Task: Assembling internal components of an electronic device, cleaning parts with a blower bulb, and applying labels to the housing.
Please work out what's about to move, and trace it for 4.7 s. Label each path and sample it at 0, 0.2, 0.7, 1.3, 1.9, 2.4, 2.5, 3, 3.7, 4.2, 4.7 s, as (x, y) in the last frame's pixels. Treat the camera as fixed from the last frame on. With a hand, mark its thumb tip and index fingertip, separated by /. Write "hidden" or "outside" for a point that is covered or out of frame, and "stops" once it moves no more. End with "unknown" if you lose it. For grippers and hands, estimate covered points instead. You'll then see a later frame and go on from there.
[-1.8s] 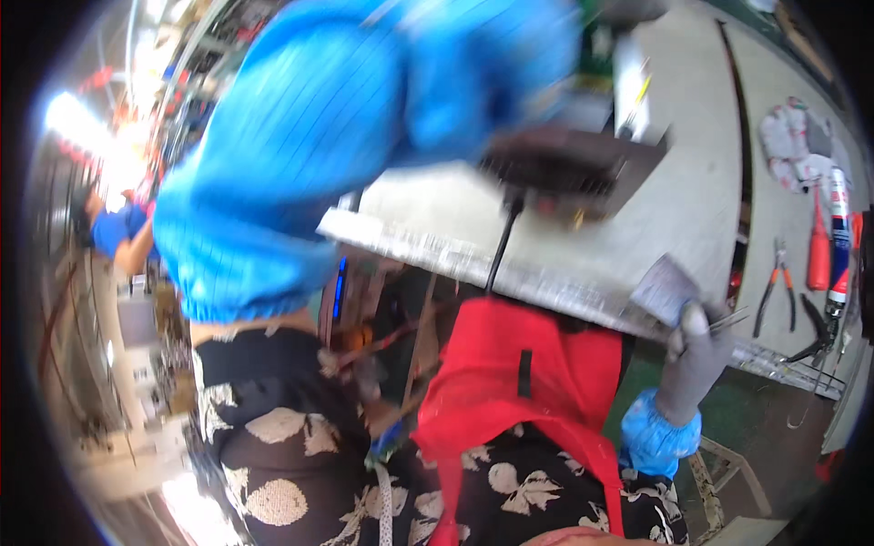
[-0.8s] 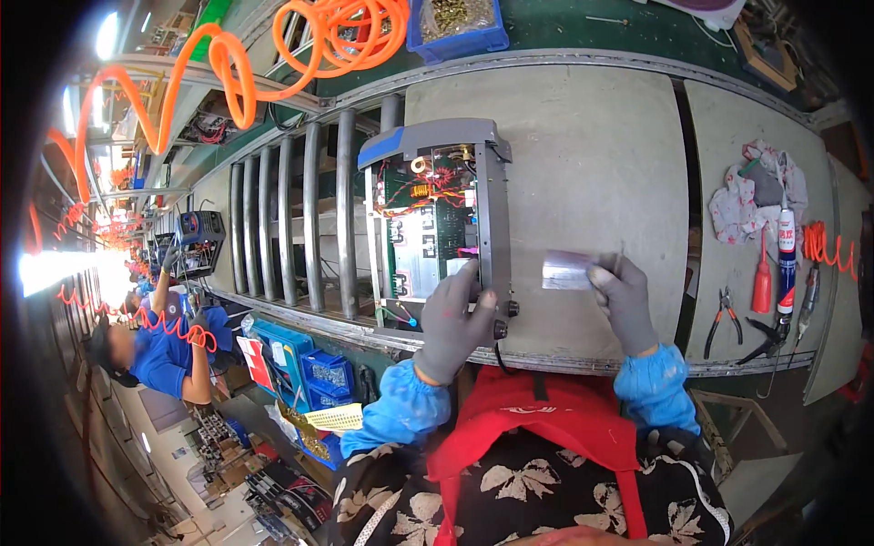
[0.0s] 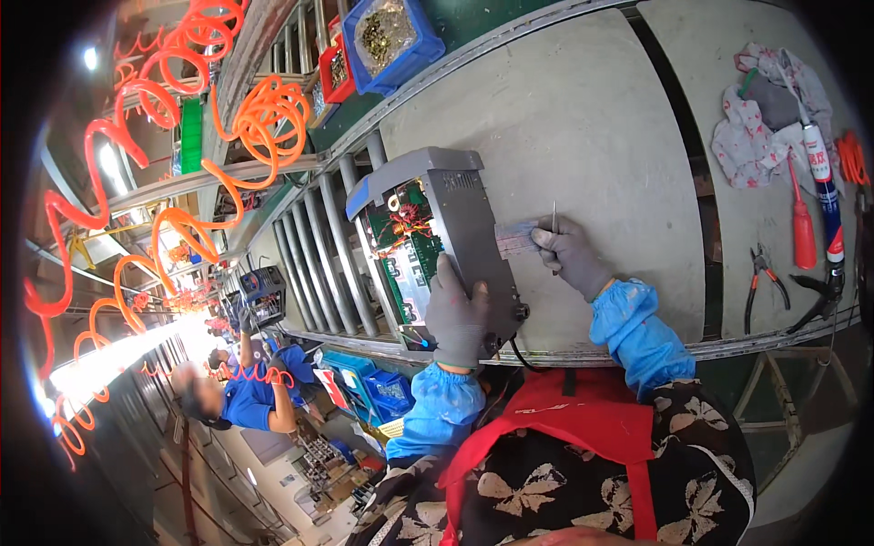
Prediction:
grey open-frame welding machine with blue trim: (434, 253) (439, 250) (452, 273) (451, 279) (451, 279) (451, 279) (451, 279) (456, 278) (502, 291) (501, 261) (545, 269)
silver rectangular label: (519, 239) (538, 227) (484, 261) (451, 263) (455, 251) (461, 251) (436, 259) (418, 261) hidden hidden hidden
thin metal blade tool: (554, 220) (574, 211) (548, 215) (483, 221) (472, 236) (554, 309) (568, 323) hidden hidden hidden hidden
left hand: (481, 284)/(439, 253) (478, 277)/(443, 244) (418, 323)/(413, 274) (428, 282)/(402, 239) (443, 263)/(404, 229) (496, 285)/(447, 233) (519, 300)/(486, 236) (476, 349)/(468, 322) (454, 244)/(473, 232) (489, 213)/(460, 189) (590, 224)/(595, 203)
right hand: (536, 232)/(534, 231) (552, 225)/(551, 225) (515, 245)/(514, 243) (470, 253)/(480, 225) (469, 245)/(465, 199) (558, 304)/(563, 296) (547, 339)/(549, 328) (519, 332)/(521, 307) (613, 360)/(613, 341) (643, 373)/(639, 365) (630, 397)/(630, 388)

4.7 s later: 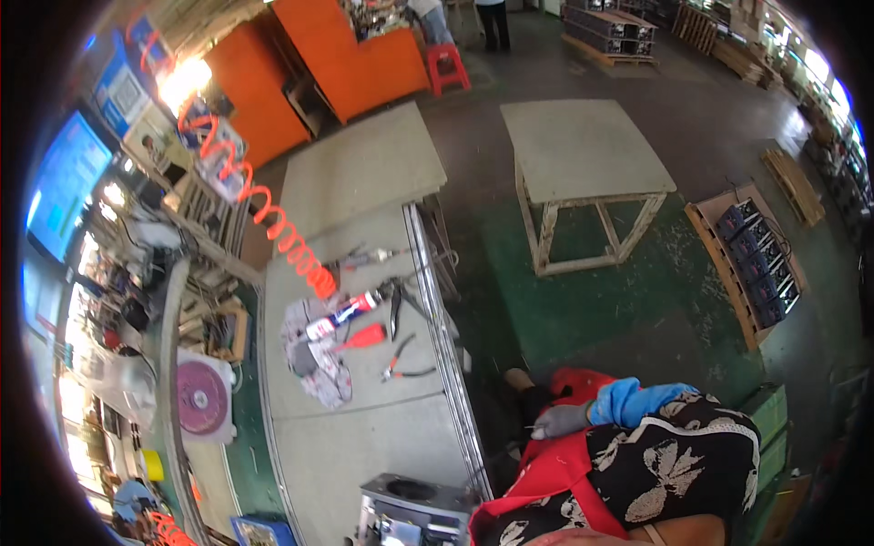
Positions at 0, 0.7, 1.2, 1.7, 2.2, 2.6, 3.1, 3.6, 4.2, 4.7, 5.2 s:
grey open-frame welding machine with blue trim: (417, 519) (434, 348) (613, 133) (633, 136) stops
thin metal blade tool: hidden hidden (708, 222) (693, 237) (692, 219) (692, 205) (593, 299) (631, 509) outside hidden hidden
grey square pallet board: (369, 464) (369, 464) (369, 464) (369, 464) (369, 464) (369, 464) (369, 464) (369, 464) (369, 464) (369, 464) (381, 503)
left hand: (367, 491)/(369, 484) (414, 360)/(413, 352) (590, 109)/(589, 112) (619, 117)/(620, 122) (560, 233)/(560, 242) (597, 366)/(590, 370) (607, 307)/(608, 304) (634, 490)/(629, 487) outside outside outside
right hand: (533, 439)/(538, 435) (580, 337)/(583, 338) (698, 222)/(701, 230) (690, 238)/(693, 245) (679, 184)/(677, 181) (685, 210)/(686, 212) (574, 286)/(573, 304) (474, 403)/(465, 404) unknown

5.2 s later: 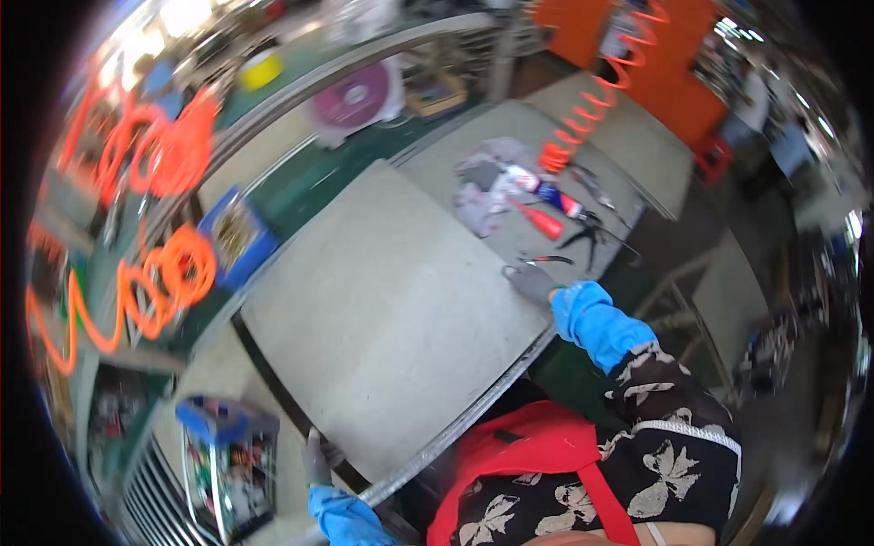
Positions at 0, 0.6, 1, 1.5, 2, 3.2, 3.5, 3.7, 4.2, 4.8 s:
grey square pallet board: (389, 314) (500, 311) (624, 276) (672, 245) (630, 145) hidden hidden hidden hidden hidden
grey square pallet board: (239, 437) (239, 437) (239, 437) hidden hidden (241, 462) (250, 491) (259, 473) (263, 452) (277, 434)
left hand: (314, 429)/(329, 442) (384, 416)/(396, 406) (491, 296)/(499, 310) (611, 204)/(602, 199) (632, 183)/(625, 169) (295, 491)/(293, 507) (259, 511)/(254, 515) (270, 461)/(258, 459) (225, 506)/(198, 504) (227, 475)/(205, 478)
right hand: (507, 274)/(514, 275) (630, 284)/(628, 297) (707, 337)/(697, 344) (722, 330)/(718, 333) (685, 215)/(682, 224) (526, 427)/(526, 423) (513, 459)/(514, 454) (506, 450)/(508, 444) (482, 464)/(466, 459) (333, 484)/(320, 470)

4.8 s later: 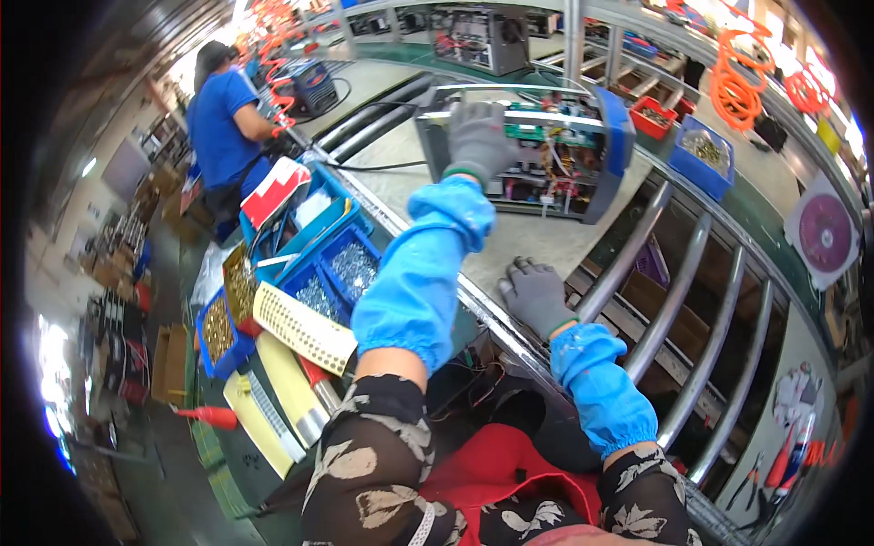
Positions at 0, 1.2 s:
grey open-frame welding machine with blue trim: (526, 153) (738, 313)
grey square pallet board: (505, 225) (664, 329)
left hand: (514, 140)/(501, 110) (461, 223)/(459, 218)
right hand: (503, 283)/(512, 269) (689, 442)/(698, 430)

